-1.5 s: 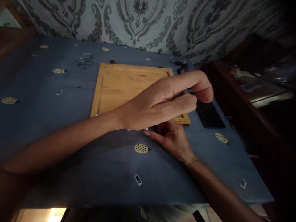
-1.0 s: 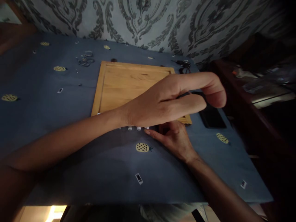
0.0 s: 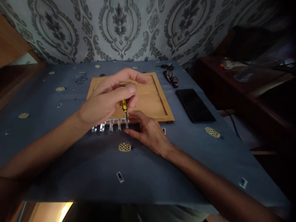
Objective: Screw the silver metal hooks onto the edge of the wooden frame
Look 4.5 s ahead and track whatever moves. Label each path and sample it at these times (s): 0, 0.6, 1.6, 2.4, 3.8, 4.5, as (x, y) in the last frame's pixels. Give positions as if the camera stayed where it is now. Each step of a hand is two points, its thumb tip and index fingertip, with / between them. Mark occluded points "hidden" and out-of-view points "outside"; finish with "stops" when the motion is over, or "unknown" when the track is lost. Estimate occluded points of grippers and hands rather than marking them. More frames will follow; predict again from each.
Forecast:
yellow and black screwdriver: (124, 104) hidden (128, 106) (143, 115) (133, 96) (128, 99)
left hand: (136, 87)/(146, 84) (148, 89)/(158, 92) (141, 77)/(147, 93) (160, 85)/(159, 98) (133, 103)/(139, 80) (132, 106)/(137, 97)

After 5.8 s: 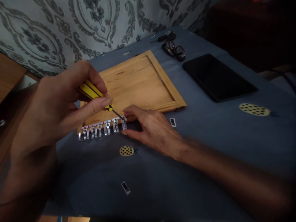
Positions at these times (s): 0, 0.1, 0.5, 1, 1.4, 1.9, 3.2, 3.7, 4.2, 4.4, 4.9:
yellow and black screwdriver: (100, 97) (100, 97) (99, 97) (103, 100) (95, 98) (79, 93) (100, 103) (96, 98) (71, 88) (86, 93) (89, 95)
left hand: (110, 104)/(100, 93) (110, 104)/(99, 94) (110, 102)/(102, 91) (93, 51)/(106, 76) (94, 56)/(111, 89) unknown

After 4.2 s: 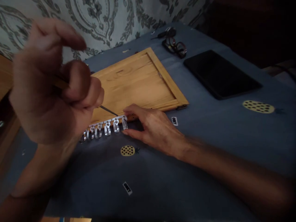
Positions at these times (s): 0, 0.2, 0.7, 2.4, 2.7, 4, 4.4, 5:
yellow and black screwdriver: (67, 86) (83, 92) (87, 94) (79, 98) (84, 99) (100, 103) (101, 99) hidden
left hand: (47, 33)/(68, 45) (86, 63)/(97, 69) (89, 62)/(101, 70) (81, 72)/(94, 68) (87, 77)/(100, 70) (85, 103)/(88, 90) (107, 110)/(111, 96) unknown

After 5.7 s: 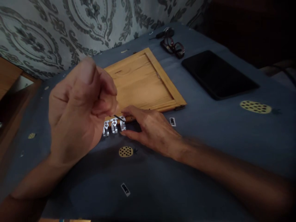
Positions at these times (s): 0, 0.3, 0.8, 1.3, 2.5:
yellow and black screwdriver: (117, 117) (98, 102) hidden (79, 96) (96, 97)
left hand: (92, 47)/(115, 93) (100, 51)/(121, 106) unknown

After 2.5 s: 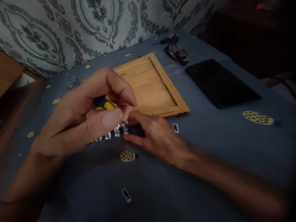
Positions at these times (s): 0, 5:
yellow and black screwdriver: (108, 105) (65, 115)
left hand: (127, 110)/(137, 106) (61, 120)/(75, 119)

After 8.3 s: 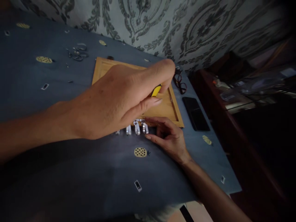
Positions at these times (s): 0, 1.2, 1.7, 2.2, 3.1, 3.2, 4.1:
yellow and black screwdriver: (156, 92) hidden (45, 47) (65, 54) (54, 54) (51, 55) hidden
right hand: (144, 135)/(148, 120) (186, 121)/(168, 112) (189, 124)/(168, 113) (179, 123)/(164, 114) (176, 124)/(161, 115) (174, 124)/(161, 116) (154, 191)/(145, 175)

